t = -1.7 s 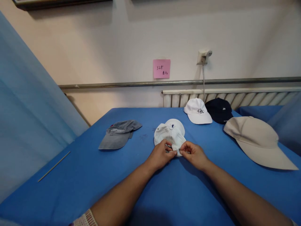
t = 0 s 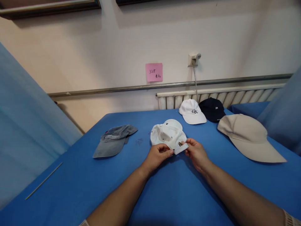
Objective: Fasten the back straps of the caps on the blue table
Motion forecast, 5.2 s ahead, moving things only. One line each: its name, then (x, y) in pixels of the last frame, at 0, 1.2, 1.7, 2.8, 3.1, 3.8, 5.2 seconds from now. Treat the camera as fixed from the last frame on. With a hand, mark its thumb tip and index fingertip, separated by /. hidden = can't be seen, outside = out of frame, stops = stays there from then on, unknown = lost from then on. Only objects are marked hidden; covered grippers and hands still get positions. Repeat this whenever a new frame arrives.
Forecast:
left hand: (174, 152)/(172, 153) (176, 153)/(170, 157) (175, 152)/(170, 155) (174, 152)/(170, 154) (173, 151)/(169, 154) (176, 157)/(174, 147) (167, 146)/(169, 145)
right hand: (181, 142)/(183, 143) (174, 150)/(175, 141) (173, 153)/(175, 140) (173, 152)/(175, 140) (172, 152)/(175, 142) (177, 145)/(176, 146) (177, 149)/(173, 147)

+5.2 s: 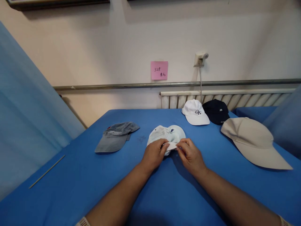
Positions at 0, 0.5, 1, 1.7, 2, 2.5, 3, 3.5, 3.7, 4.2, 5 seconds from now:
left hand: (169, 145)/(171, 145) (167, 143)/(169, 144) (173, 152)/(173, 146) (174, 156)/(173, 150) (173, 154)/(173, 153) (169, 152)/(170, 150) (169, 152)/(171, 151) (170, 152)/(172, 151) (170, 154)/(172, 151) (165, 152)/(168, 151) (169, 156)/(171, 147)
right hand: (179, 149)/(175, 146) (178, 147)/(175, 146) (177, 150)/(174, 149) (176, 151)/(177, 155) (176, 152)/(176, 154) (174, 153)/(176, 152) (173, 154)/(175, 150) (177, 154)/(175, 148) (179, 154)/(176, 151) (174, 157)/(172, 157) (178, 156)/(172, 154)

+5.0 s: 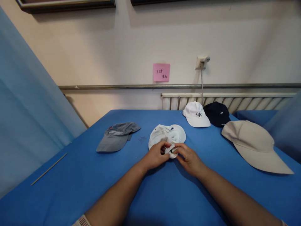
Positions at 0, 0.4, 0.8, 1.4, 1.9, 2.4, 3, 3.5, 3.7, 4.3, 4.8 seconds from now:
left hand: (170, 156)/(172, 147) (171, 149)/(171, 146) (172, 151)/(169, 152) (166, 152)/(164, 154) (167, 154)/(164, 155) (167, 151)/(164, 153) (169, 149)/(165, 153) (169, 153)/(172, 149) (168, 154)/(173, 148) (166, 154)/(169, 151) (167, 152)/(170, 153)

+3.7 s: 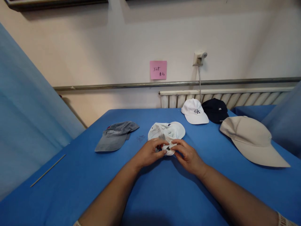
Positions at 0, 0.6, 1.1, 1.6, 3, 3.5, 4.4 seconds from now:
left hand: (166, 152)/(171, 147) (164, 152)/(167, 149) (165, 151)/(168, 151) (165, 149)/(168, 150) (166, 149)/(170, 151) (166, 151)/(169, 154) (169, 153)/(172, 147)

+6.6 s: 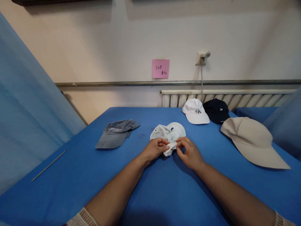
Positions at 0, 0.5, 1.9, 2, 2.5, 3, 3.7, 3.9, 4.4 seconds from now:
pale blue baseball cap: (168, 136) (168, 136) (169, 135) (168, 135) (169, 135) (172, 142) stops
left hand: (172, 148)/(169, 145) (172, 147)/(171, 147) (168, 150)/(172, 147) (168, 150)/(171, 148) (170, 150)/(173, 148) (164, 143)/(166, 141) (168, 146)/(165, 142) (166, 145)/(165, 146) (159, 138)/(159, 137)
right hand: (179, 148)/(178, 149) (180, 150)/(177, 149) (178, 150)/(179, 148) (176, 152)/(179, 150) (178, 150)/(180, 149) (188, 155)/(185, 154) (180, 148)/(181, 141) (181, 148)/(184, 147) (188, 139)/(188, 141)

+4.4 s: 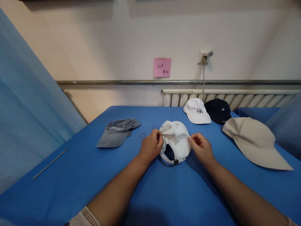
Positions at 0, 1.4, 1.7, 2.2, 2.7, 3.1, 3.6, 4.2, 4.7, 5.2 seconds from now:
pale blue baseball cap: (174, 142) (170, 150) (170, 150) (170, 150) (169, 150) (169, 148) (210, 132) (222, 138) (220, 139) (221, 141)
left hand: (161, 137)/(161, 136) (164, 143)/(168, 138) (168, 142)/(167, 138) (164, 135)/(166, 132) (160, 133)/(162, 131) (157, 130)/(160, 127) (158, 134)/(160, 130) (162, 144)/(165, 142) stops
right hand: (190, 139)/(190, 141) (179, 150)/(177, 147) (181, 146)/(179, 146) (188, 145)/(187, 147) (186, 141)/(187, 139) (190, 140)/(189, 138) (233, 147)/(235, 143) (244, 158)/(252, 156) (243, 158)/(248, 155) unknown

